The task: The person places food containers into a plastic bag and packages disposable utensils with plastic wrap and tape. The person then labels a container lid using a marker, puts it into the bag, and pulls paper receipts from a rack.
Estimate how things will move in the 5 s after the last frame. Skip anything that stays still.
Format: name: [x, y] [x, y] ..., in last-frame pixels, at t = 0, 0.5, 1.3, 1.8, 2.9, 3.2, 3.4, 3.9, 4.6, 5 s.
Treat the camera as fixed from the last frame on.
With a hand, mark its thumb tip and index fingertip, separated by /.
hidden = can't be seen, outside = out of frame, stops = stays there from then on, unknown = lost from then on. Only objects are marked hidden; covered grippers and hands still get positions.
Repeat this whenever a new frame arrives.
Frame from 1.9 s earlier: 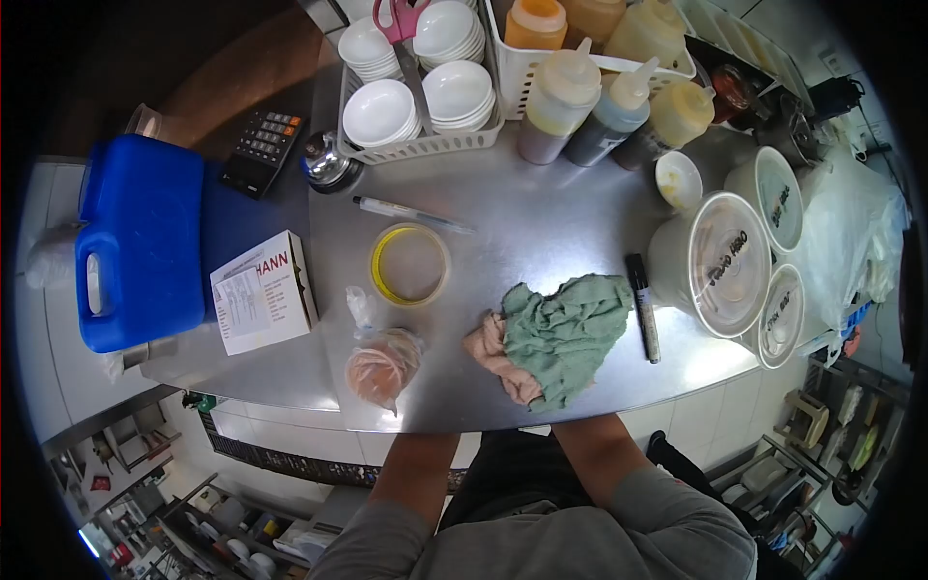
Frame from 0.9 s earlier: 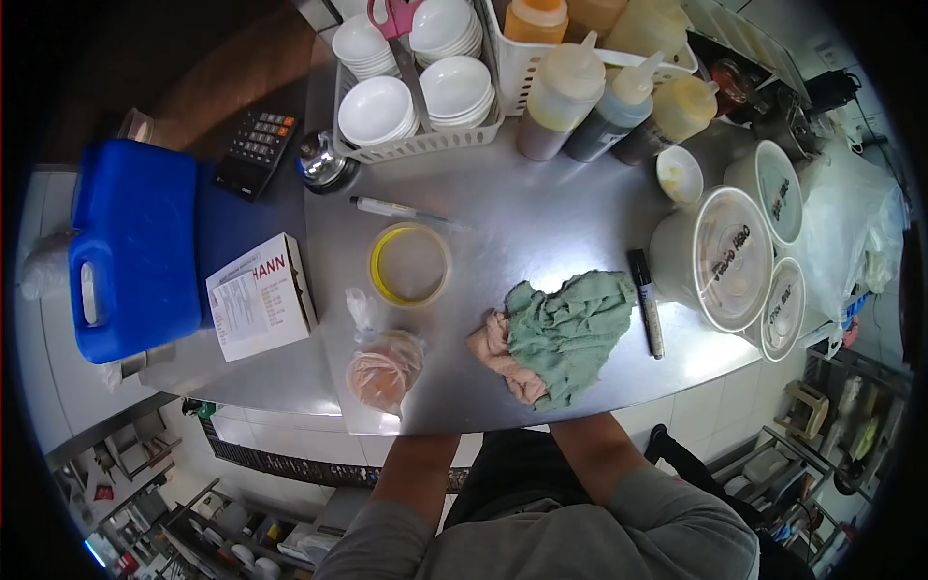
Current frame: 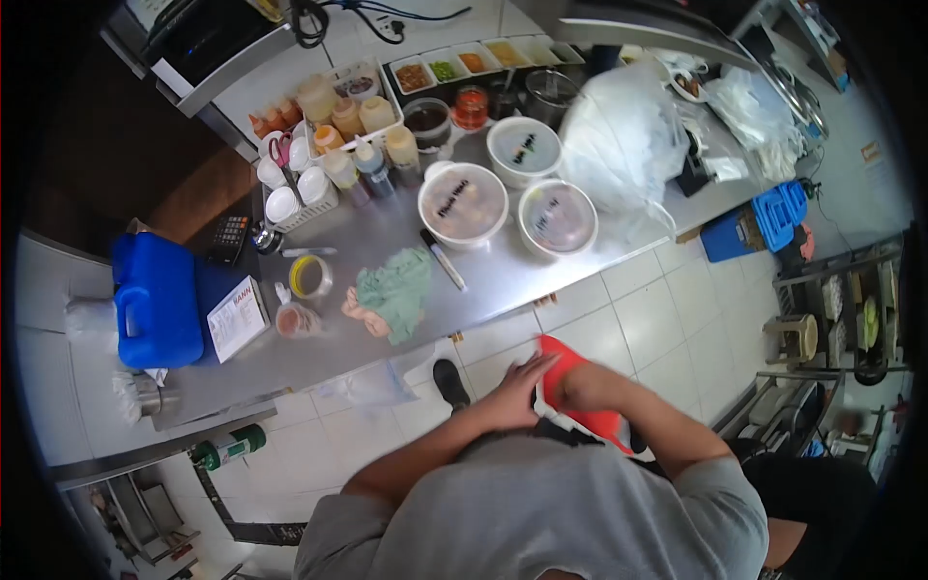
red carrier bag: [577, 391] [627, 347] [686, 385] [682, 383] [694, 377] [696, 375] [669, 377] [691, 326] [656, 381] [604, 408]
left hand: [549, 419]/[555, 355] [560, 356]/[553, 319] [637, 417]/[649, 394] [668, 387]/[659, 397] [711, 326]/[703, 331] [678, 335]/[666, 323] [721, 368]/[723, 342] [639, 358]/[654, 329] [629, 427]/[645, 396] [464, 375]/[442, 353]
right hand: [567, 407]/[568, 405] [692, 369]/[670, 347] [679, 387]/[665, 380] [688, 409]/[702, 386] [737, 339]/[744, 322] [739, 365]/[742, 338] [698, 344]/[700, 333] [725, 348]/[724, 338] [704, 345]/[705, 326] [716, 412]/[690, 375]

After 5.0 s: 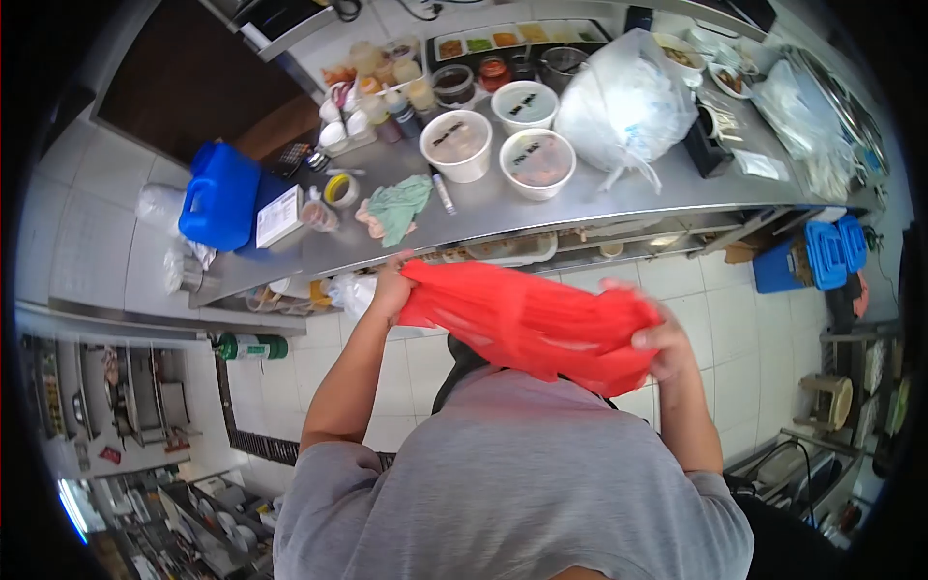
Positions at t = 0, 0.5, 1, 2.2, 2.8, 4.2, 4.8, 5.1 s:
red carrier bag: [525, 322] [409, 322] [338, 312] [324, 197] [409, 217] [403, 212] [397, 205] [391, 201]
large white lidded food container: [457, 144] [457, 144] [457, 144] [415, 225] [462, 202] [446, 220] stops
white lidded container of pinkish food: [536, 162] [536, 162] [536, 162] [536, 162] [536, 162] [408, 112] [368, 222] [357, 224]
green and pink cloths: [394, 209] [394, 209] [389, 189] [381, 159] stops
left hand: [421, 272]/[413, 253] [356, 352]/[360, 341] [292, 328]/[300, 311] [293, 241]/[300, 187] [363, 256]/[352, 206] [359, 242]/[347, 195] [328, 239]/[322, 194] [332, 243]/[313, 206]
right hand: [629, 341]/[604, 290] [475, 242]/[474, 232] [372, 218]/[371, 195] [445, 219]/[443, 214] [477, 178]/[483, 176] [454, 114]/[444, 115] [383, 198]/[380, 190] [504, 112]/[502, 120]

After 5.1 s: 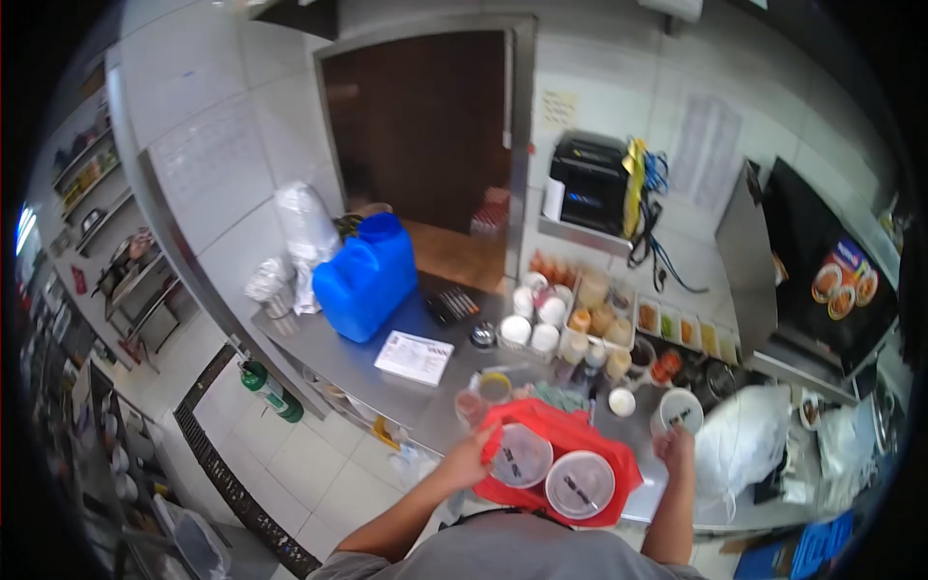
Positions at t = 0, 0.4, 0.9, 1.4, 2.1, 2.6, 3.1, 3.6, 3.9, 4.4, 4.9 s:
red carrier bag: [558, 457] [553, 454] [539, 463] [541, 466] [548, 429] stops
white lidded container of greenish food: [677, 415] [671, 413] [528, 445] [532, 414] stops
clear plastic packet with napkin: hidden hidden hidden hidden hidden [797, 491] [797, 491] [797, 491] [788, 499] [825, 495] [841, 504]
left hand: [491, 461]/[496, 419] [495, 459]/[497, 415] [488, 452]/[500, 404] [481, 437]/[500, 443] [234, 445]/[230, 393] outside unknown
right hand: [668, 421]/[662, 424] [678, 435]/[676, 437] [559, 444]/[562, 441] [606, 482]/[627, 479] [640, 543]/[653, 540] outside outside outside outside [837, 519]/[832, 514] unknown

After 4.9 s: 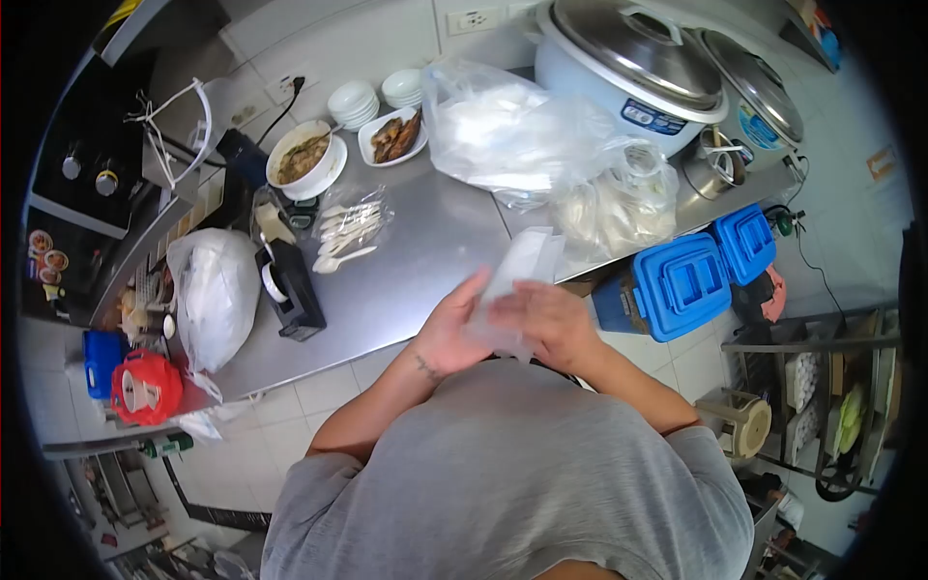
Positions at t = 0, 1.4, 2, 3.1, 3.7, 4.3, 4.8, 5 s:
clear plastic packet with napkin: [519, 283] [240, 262] [236, 299] [266, 320] [281, 342] [275, 349] [275, 371] [274, 377]
left hand: [493, 280]/[527, 290] [211, 287]/[225, 270] [209, 317]/[217, 303] [244, 335]/[253, 321] [266, 351]/[273, 333] [258, 364]/[269, 343] [261, 392]/[268, 375] [262, 396]/[270, 379]
right hand: [514, 320]/[501, 308] [287, 283]/[298, 286] [276, 333]/[283, 334] [302, 358]/[304, 357] [300, 358]/[302, 355] [320, 348]/[319, 344] [316, 363]/[312, 356] [320, 362]/[318, 357]

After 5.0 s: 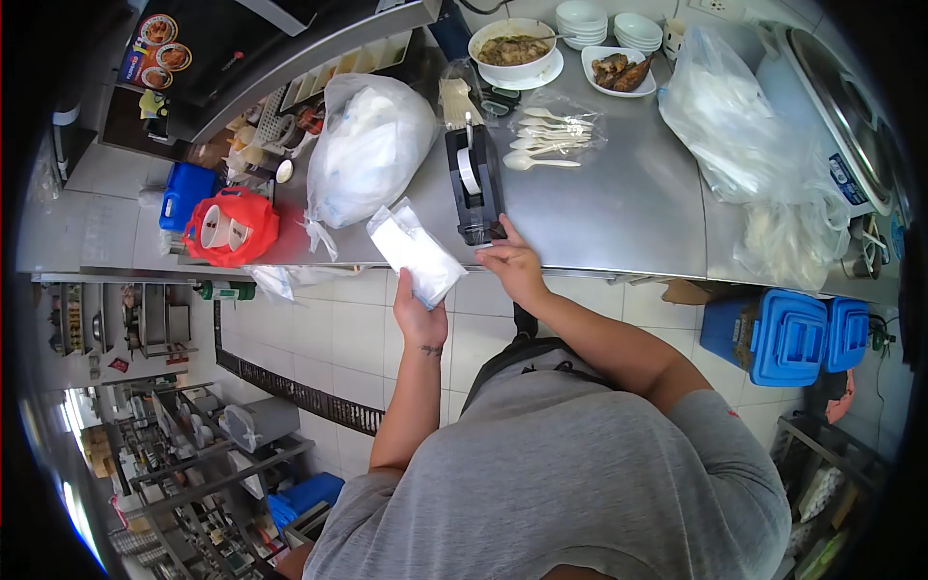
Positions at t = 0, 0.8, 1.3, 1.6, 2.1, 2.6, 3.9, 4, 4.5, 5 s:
clear plastic packet with napkin: [416, 254] [510, 193] [529, 168] [551, 192] [656, 208] [775, 115] [748, 102] stops
clear plastic packet with napkin: hidden hidden hidden hidden hidden hidden hidden hidden [377, 146] [424, 153]
left hand: [402, 270]/[415, 254] [472, 201]/[492, 193] [486, 166]/[497, 169] [503, 152]/[528, 158] [628, 154]/[630, 154] [729, 70]/[727, 70] [604, 185]/[608, 162] [539, 166]/[536, 141] [374, 152]/[371, 150] [324, 135]/[346, 111]
right hand: [483, 256]/[481, 250] [502, 207]/[518, 207] [495, 164]/[515, 161] [554, 158]/[571, 164] [738, 170]/[703, 147] [816, 139]/[815, 120] [770, 178]/[763, 167] [717, 191]/[708, 178] [536, 214]/[534, 198] [490, 134]/[487, 124]

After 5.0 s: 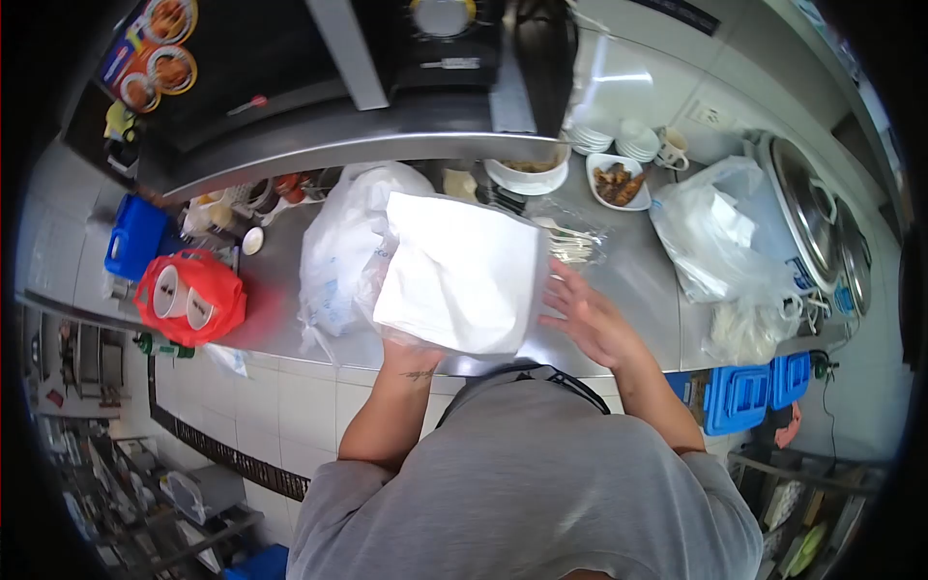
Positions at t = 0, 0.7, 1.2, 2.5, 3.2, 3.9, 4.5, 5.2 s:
clear plastic packet with napkin: [461, 275] [616, 329] [624, 312] [624, 312] [624, 312] [629, 317] [607, 318] [607, 322]
white plastic spoon: hidden hidden hidden [659, 212] [651, 263] [690, 300] [613, 311] [620, 323]
white plastic fork: hidden hidden hidden [541, 220] [655, 268] [692, 301] [613, 312] [620, 324]
left hand: [391, 267]/[414, 235] [640, 326]/[646, 295] [581, 232]/[564, 214] [530, 193]/[521, 164] [651, 251]/[642, 240] [666, 287]/[662, 278] [666, 307]/[662, 299] [613, 341]/[602, 298]
right hand: [581, 302]/[550, 269] [671, 316]/[677, 313] [687, 292]/[693, 272] [688, 248]/[690, 238] [677, 299]/[678, 288] [714, 305]/[713, 301] [647, 309]/[644, 309] [678, 325]/[676, 318]

